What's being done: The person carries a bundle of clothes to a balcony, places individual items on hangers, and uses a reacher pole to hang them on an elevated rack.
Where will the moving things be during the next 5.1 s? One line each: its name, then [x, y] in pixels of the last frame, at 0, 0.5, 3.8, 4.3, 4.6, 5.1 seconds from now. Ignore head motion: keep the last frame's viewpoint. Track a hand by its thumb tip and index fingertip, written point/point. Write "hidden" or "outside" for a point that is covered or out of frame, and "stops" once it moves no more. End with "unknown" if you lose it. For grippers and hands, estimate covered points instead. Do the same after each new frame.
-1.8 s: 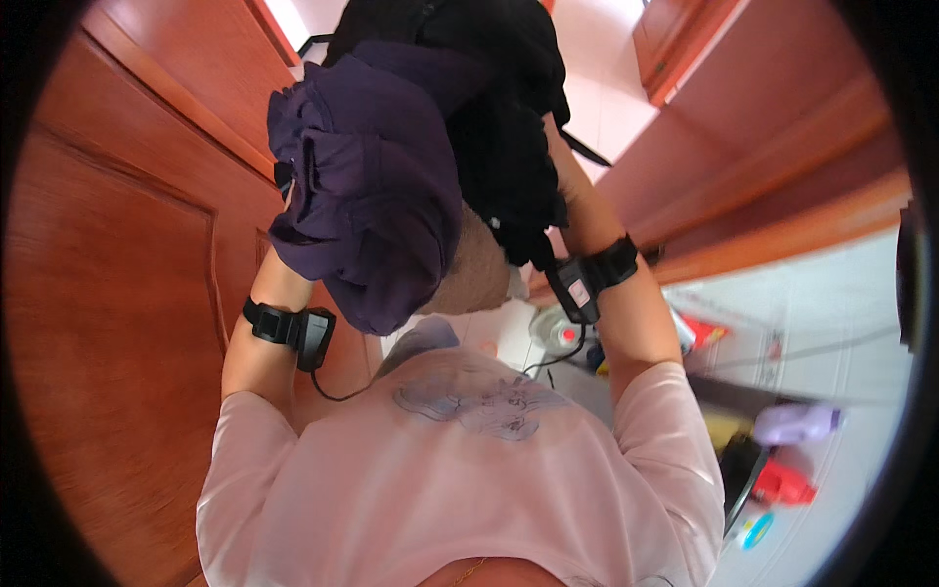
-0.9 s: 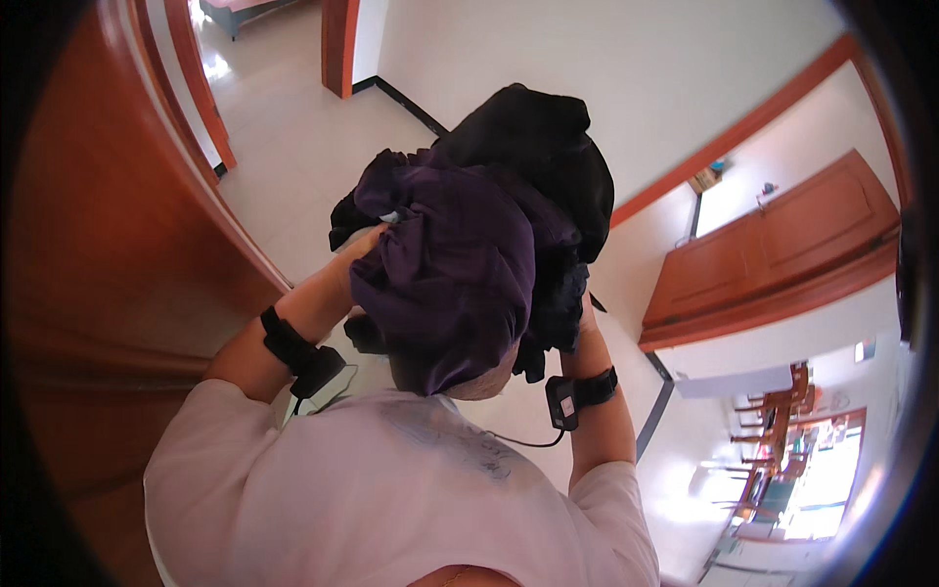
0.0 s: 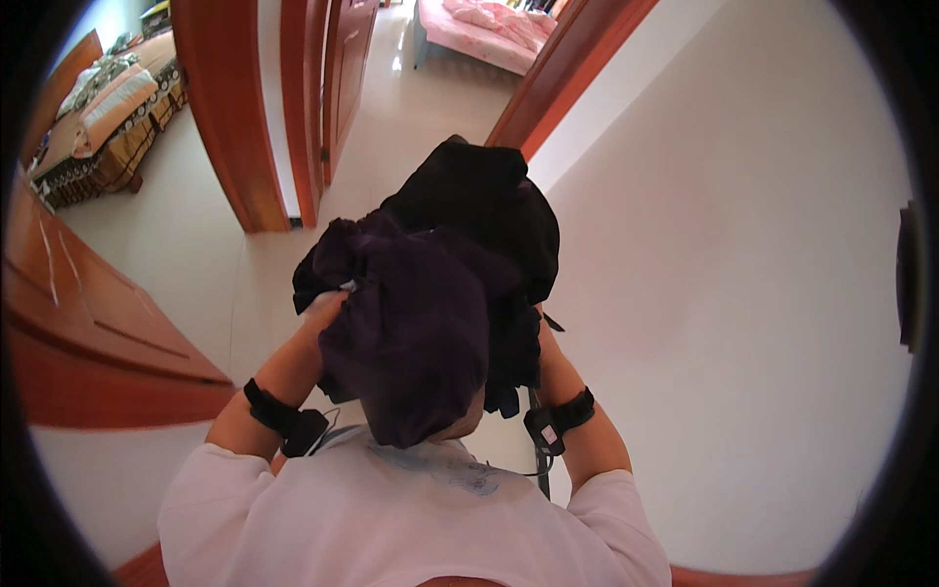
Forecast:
bundle of clothes: [433, 286] [509, 324] outside outside outside outside
left hand: [355, 292]/[371, 293] [446, 337]/[456, 333] unknown
right hand: [530, 284]/[489, 296] [587, 294]/[545, 305] outside outside outside outside

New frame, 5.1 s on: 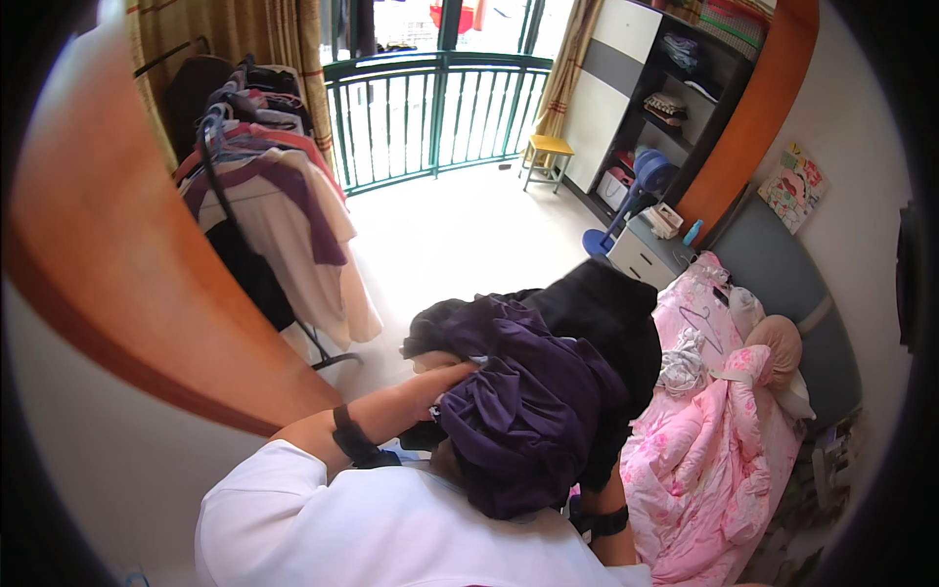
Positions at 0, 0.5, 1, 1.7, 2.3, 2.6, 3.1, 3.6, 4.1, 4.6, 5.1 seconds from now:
bundle of clothes: [540, 382] [547, 307] [503, 197] [465, 102] [452, 28] [433, 0] [394, 28] [389, 30] [395, 28] [399, 19] [415, 30]
left hand: [474, 360]/[488, 371] [502, 238]/[510, 254] [469, 133]/[478, 144] [431, 82]/[438, 86] [408, 24]/[412, 26] [390, 11]/[393, 12] [372, 25]/[377, 25] [364, 24]/[370, 24] [367, 29]/[358, 24] [383, 9]/[379, 9] [384, 16]/[388, 11]
right hand: [588, 424]/[556, 422] [557, 302]/[538, 300] [521, 184]/[507, 188] [491, 88]/[482, 94] [477, 27]/[474, 31] outside [402, 10]/[405, 13] [400, 9]/[406, 15] [400, 6]/[406, 13] [406, 11]/[405, 9] [421, 26]/[417, 17]

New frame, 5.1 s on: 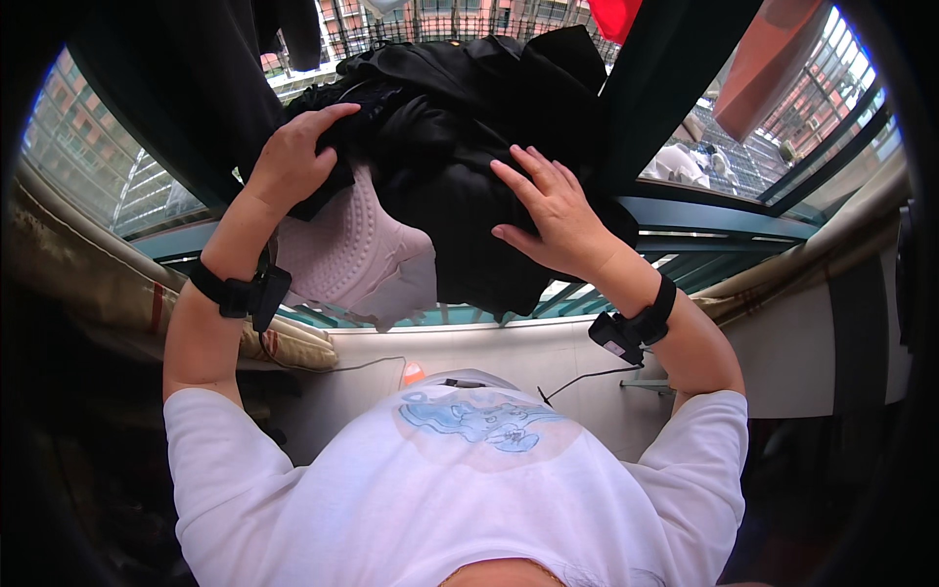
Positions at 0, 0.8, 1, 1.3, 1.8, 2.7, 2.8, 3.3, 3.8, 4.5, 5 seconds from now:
dark navy shorts: [359, 125] [337, 85] [379, 46] [386, 152] [187, 371] outside outside [372, 575] [343, 573] outside [295, 576]
left hand: [328, 144]/[354, 103] [256, 52]/[260, 42] unknown

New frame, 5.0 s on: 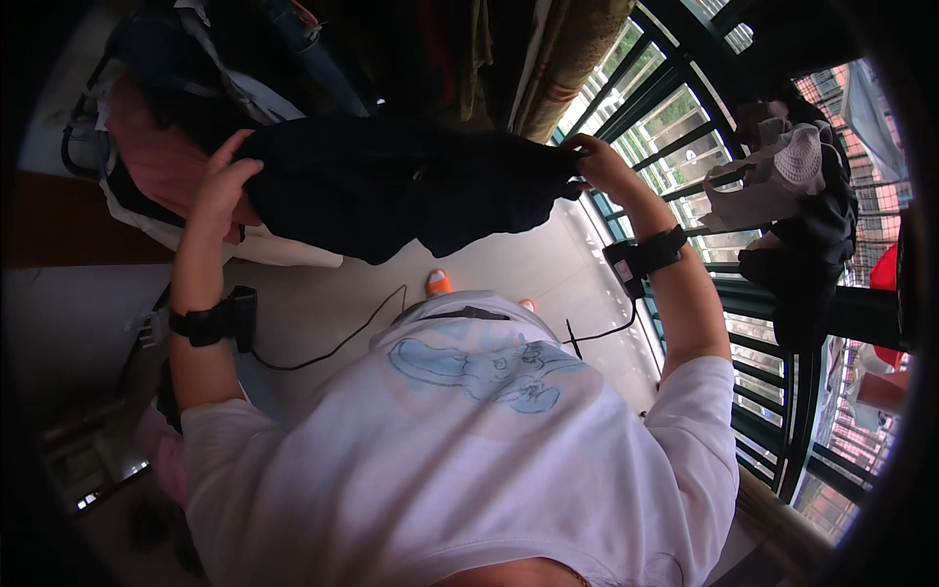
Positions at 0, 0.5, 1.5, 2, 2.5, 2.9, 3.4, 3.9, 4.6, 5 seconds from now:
dark navy shorts: [411, 183] [461, 129] [324, 242] [229, 248] [244, 265] [259, 213] [306, 172] [320, 184] [314, 147] [312, 130]
pink wire hanger: hidden hidden outside outside outside [439, 21] [417, 180] [409, 181] [405, 141] [370, 77]
left hand: [249, 151]/[258, 121] [278, 110]/[298, 79] [295, 233]/[294, 218] [223, 269]/[216, 250] [222, 255]/[218, 237] [238, 199]/[237, 178] [276, 141]/[279, 129] [287, 127]/[292, 113] [271, 123]/[283, 86] [244, 72]/[265, 43]
right hand: [573, 165]/[559, 152] [647, 76]/[622, 46] [443, 94]/[452, 83] outside outside [462, 109]/[472, 93] [452, 178]/[446, 189] [433, 181]/[431, 193] [414, 131]/[404, 141] [423, 105]/[458, 69]

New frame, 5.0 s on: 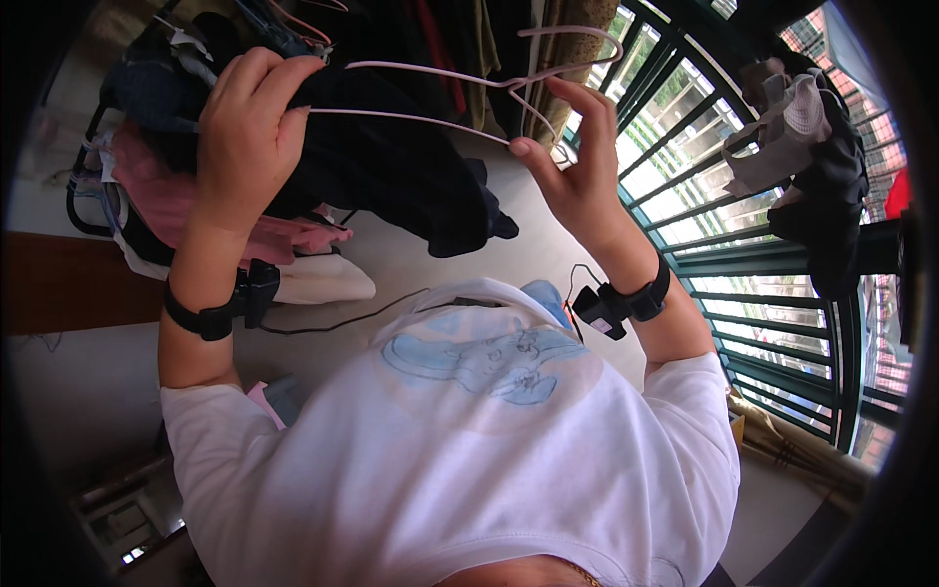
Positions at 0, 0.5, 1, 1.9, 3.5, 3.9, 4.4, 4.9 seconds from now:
dark navy shorts: [396, 169] [348, 164] [395, 181] [394, 131] [425, 174] [533, 158] [686, 175] [699, 133]
pink wire hanger: [462, 100] [447, 56] [385, 129] [421, 45] [435, 92] [576, 80] [752, 186] [760, 142]
left hand: [289, 103]/[317, 63] [238, 71]/[242, 34] [221, 149]/[226, 122] [277, 101]/[269, 90] [310, 110]/[309, 91] [435, 85]/[426, 39] [599, 13]/[600, 9] outside
right hand: [523, 129]/[557, 88] [465, 208]/[477, 186] [569, 134]/[570, 133] [495, 104]/[543, 73] [476, 83]/[488, 77] [608, 88]/[619, 104] [754, 194]/[759, 195] [772, 151]/[773, 164]

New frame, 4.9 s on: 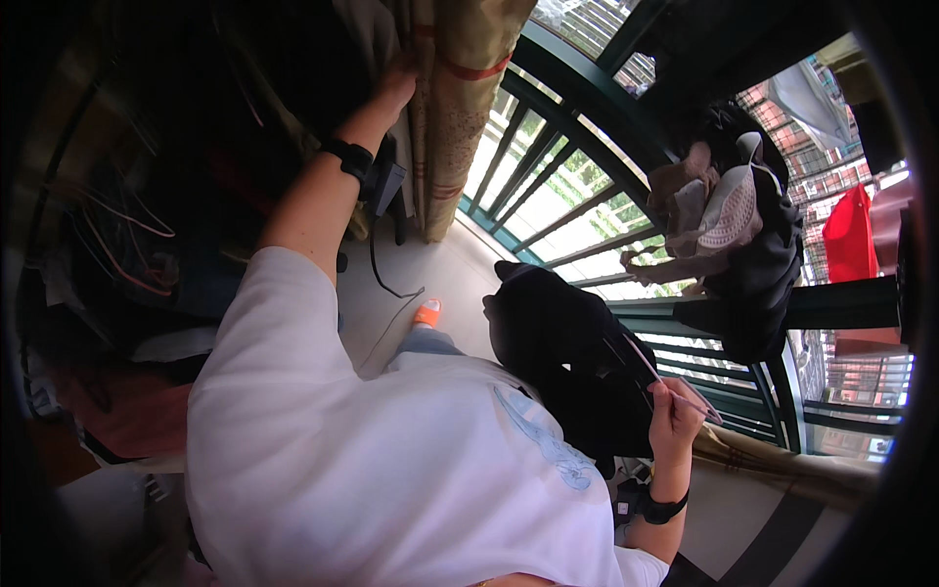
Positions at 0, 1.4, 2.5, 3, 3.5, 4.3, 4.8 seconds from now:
dark navy shorts: [572, 360] [533, 228] [537, 239] [617, 400] [684, 514] [749, 478] [789, 486]
pink wire hanger: [646, 374] [634, 269] [630, 284] [665, 422] [718, 489] [770, 456] [810, 474]
metal reacher pole: hidden hidden hidden [568, 235] [676, 479] [742, 457] [801, 477]
left hand: [422, 60]/[428, 52] [395, 60]/[389, 55] [408, 64]/[405, 62] [573, 277]/[566, 266] [664, 486]/[649, 481] [733, 462]/[729, 459] [800, 482]/[792, 481]
right hand: [659, 380]/[659, 387] [638, 277]/[633, 290] [635, 285]/[628, 300] [676, 432]/[668, 434] [723, 494]/[714, 493] [768, 466]/[763, 465] [773, 512]/[784, 512]

